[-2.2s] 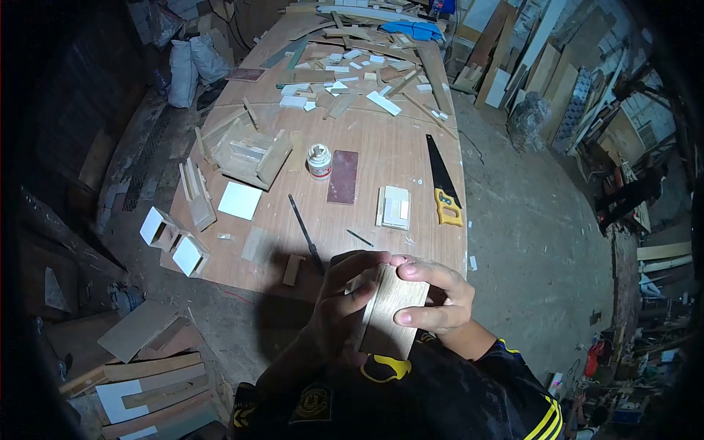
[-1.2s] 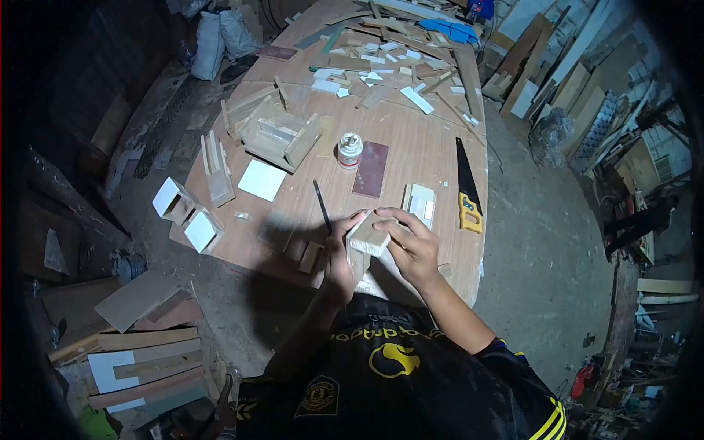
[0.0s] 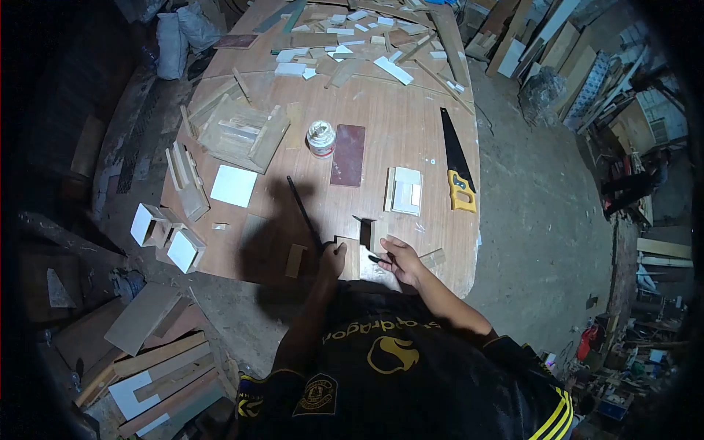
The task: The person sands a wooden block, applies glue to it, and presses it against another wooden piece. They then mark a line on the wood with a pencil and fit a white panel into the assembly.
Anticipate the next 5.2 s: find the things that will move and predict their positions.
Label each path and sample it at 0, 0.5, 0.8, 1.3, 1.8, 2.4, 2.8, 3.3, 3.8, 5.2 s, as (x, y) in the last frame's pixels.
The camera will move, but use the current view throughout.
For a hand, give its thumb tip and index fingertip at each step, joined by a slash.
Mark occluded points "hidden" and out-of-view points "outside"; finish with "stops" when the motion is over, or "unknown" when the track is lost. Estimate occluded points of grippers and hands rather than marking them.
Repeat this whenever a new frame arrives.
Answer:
small wooden block: (366, 234) (354, 240) (314, 238) (277, 221) (280, 220) (316, 245) (352, 257) (374, 282) (391, 312) (372, 327)
long glue spreader stick: (319, 131) (319, 131) (319, 131) (317, 132) (365, 134) (416, 241) (434, 266) (448, 277) (437, 287) (426, 300)
left hand: (343, 244)/(340, 251) (342, 247)/(341, 235) (317, 230)/(323, 220) (255, 210)/(276, 204) (259, 214)/(271, 198) (294, 244)/(311, 228) (321, 255)/(344, 253) (348, 284)/(368, 274) (369, 305)/(396, 302) (347, 324)/(372, 305)
right hand: (383, 239)/(382, 238) (364, 241)/(357, 238) (332, 234)/(324, 233) (310, 137)/(309, 127) (411, 135)/(406, 136) (493, 258)/(478, 254) (511, 285)/(503, 277) (524, 287)/(516, 280) (507, 289)/(498, 281) (493, 300)/(485, 295)

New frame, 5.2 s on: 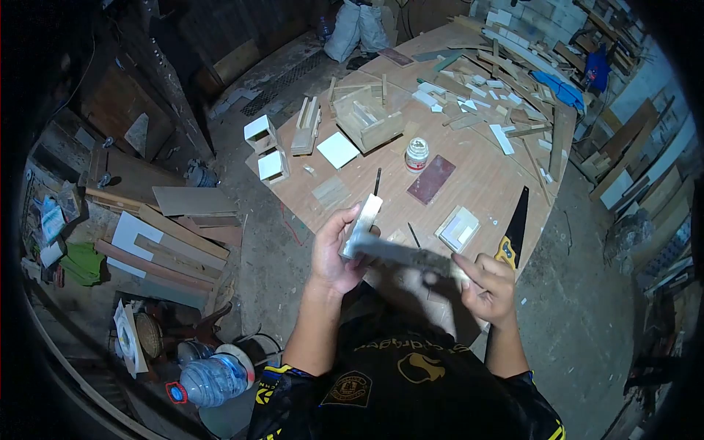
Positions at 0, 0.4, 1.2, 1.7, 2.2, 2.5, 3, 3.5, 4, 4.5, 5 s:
small wooden block: (362, 227) (357, 225) (350, 227) (343, 231) (345, 232) (345, 233) (349, 235) (352, 233) (358, 234) (356, 233) (348, 204)
long glue spreader stick: (414, 257) (413, 237) (409, 239) (396, 263) (409, 249) (414, 230) (398, 274) (411, 255) (421, 225) (412, 260) (403, 210)
left hand: (349, 207)/(373, 209) (346, 208)/(373, 213) (336, 209)/(364, 206) (329, 212)/(356, 207) (336, 213)/(354, 219) (341, 215)/(365, 218) (335, 213)/(366, 208) (344, 216)/(368, 219) (350, 216)/(370, 224) (348, 211)/(369, 218) (339, 188)/(362, 185)
right hand: (465, 280)/(457, 256) (462, 269)/(455, 242) (458, 267)/(453, 240) (447, 284)/(438, 265) (456, 274)/(451, 254) (467, 264)/(465, 241) (449, 289)/(447, 284) (457, 281)/(465, 282) (466, 264)/(464, 237) (462, 273)/(461, 257) (449, 245)/(444, 218)

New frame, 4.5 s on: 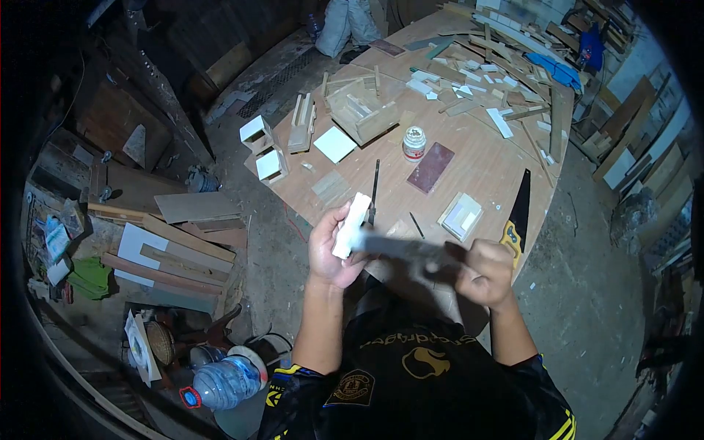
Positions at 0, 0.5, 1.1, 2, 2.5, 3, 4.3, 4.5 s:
small wooden block: (351, 225) (342, 197) (361, 140) (347, 147) (337, 170) (344, 174) (341, 243) (323, 254)
flat wooden board: (398, 232) (398, 232) (398, 232) (398, 232) (398, 232) (398, 232) (412, 251) (410, 249)
long glue spreader stick: (410, 250) (399, 199) (409, 140) (413, 126) stops
left hand: (342, 204)/(363, 209) (332, 182)/(355, 177) (349, 128)/(371, 127) (336, 136)/(347, 138) (325, 159)/(334, 162) (334, 160)/(344, 162) (328, 235)/(340, 232) (311, 248)/(322, 246)
right hand: (463, 260)/(460, 244) (448, 232)/(441, 205) (438, 166)/(431, 139) (422, 124)/(428, 124) (405, 133)/(407, 129) (404, 235)/(395, 223) (409, 253)/(411, 236) (401, 251)/(408, 231)

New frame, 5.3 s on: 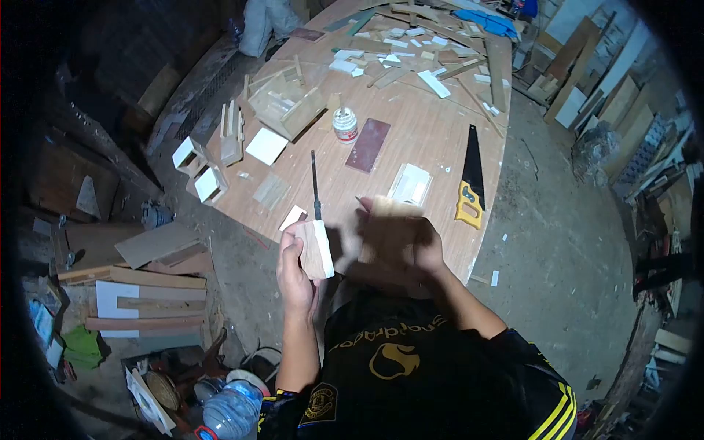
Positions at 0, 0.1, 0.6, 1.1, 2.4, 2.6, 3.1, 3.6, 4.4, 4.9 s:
small wooden block: (315, 250) (320, 247) (332, 248) (324, 261) (341, 275) (346, 273) (360, 274) stops
flat wooden board: (389, 233) (389, 242) (382, 249) (371, 257) (382, 269) (382, 269) (394, 269) stops
left hand: (290, 236)/(306, 223) (297, 237)/(311, 220) (313, 229)/(329, 212) (308, 239)/(311, 217) (318, 258)/(326, 227) (325, 258)/(330, 227) (340, 257)/(341, 228) stops
right hand: (407, 219)/(377, 201) (422, 211)/(366, 206) (367, 291)/(376, 235) (350, 311)/(359, 254) (358, 328)/(375, 271) (360, 327)/(377, 269) (370, 328)/(391, 269) (378, 329)/(400, 276) (376, 331)/(397, 278) (376, 327)/(393, 277)

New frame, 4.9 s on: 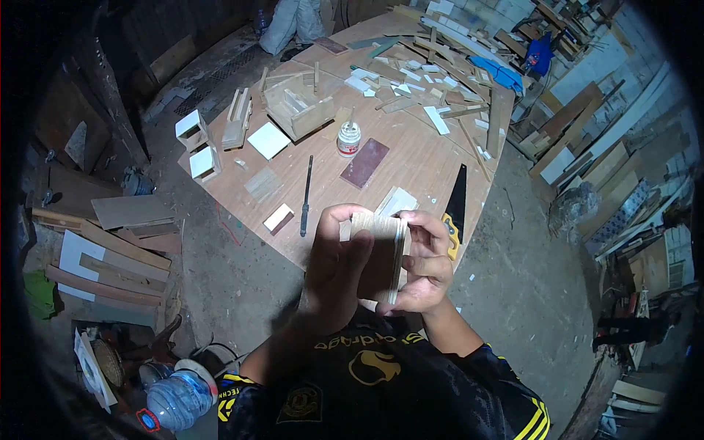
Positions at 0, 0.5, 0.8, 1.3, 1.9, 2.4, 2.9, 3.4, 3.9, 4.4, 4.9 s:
small wooden block: (375, 257) (371, 247) (368, 245) (364, 250) (372, 257) (372, 250) (377, 205) (352, 204) (341, 223) (323, 205) (324, 203)
flat wooden board: (400, 261) (397, 251) (395, 250) (391, 255) (399, 261) (397, 257) (383, 250) (363, 241) (339, 245) (326, 225) (327, 223)
left hand: (366, 233)/(365, 214) (365, 223)/(363, 211) (357, 217)/(357, 205) (349, 223)/(354, 210) (359, 233)/(359, 217) (342, 222)/(349, 208) (264, 209)/(303, 195) (295, 211)/(296, 205) (263, 231)/(263, 235) (264, 211)/(264, 211) (298, 199)/(296, 208)
right hand: (373, 314)/(403, 264) (368, 304)/(399, 255) (363, 302)/(394, 253) (362, 308)/(390, 258) unknown

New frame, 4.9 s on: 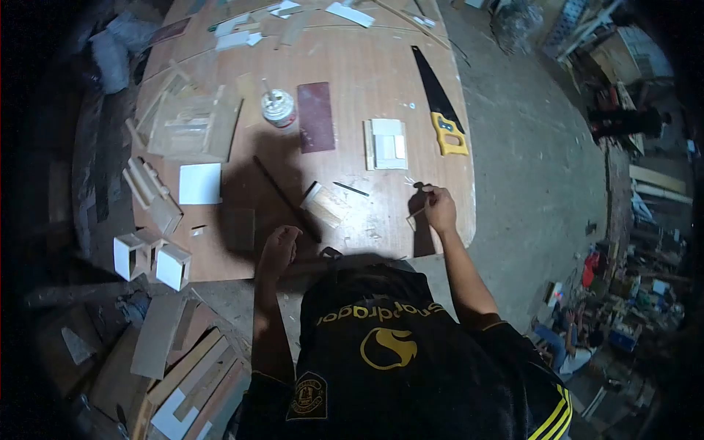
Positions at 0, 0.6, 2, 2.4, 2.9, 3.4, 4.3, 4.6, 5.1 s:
small wooden block: (419, 218) (381, 221) (345, 217) (350, 221) (362, 221) (344, 221) (350, 219) (372, 209) (403, 208)
left hand: (290, 226)/(296, 232) (318, 240)/(318, 240) (332, 233)/(331, 230) (337, 237)/(333, 231) (334, 232)/(334, 228) (337, 238)/(324, 229) (347, 236)/(332, 228) (327, 224)/(312, 216) (313, 198)/(294, 180)
right hand: (428, 198)/(426, 188) (385, 233)/(388, 213) (355, 214)/(346, 205) (360, 219)/(358, 213) (379, 221)/(374, 212) (361, 216)/(349, 208) (367, 209)/(352, 203) (388, 208)/(376, 195) (418, 217)/(418, 199)

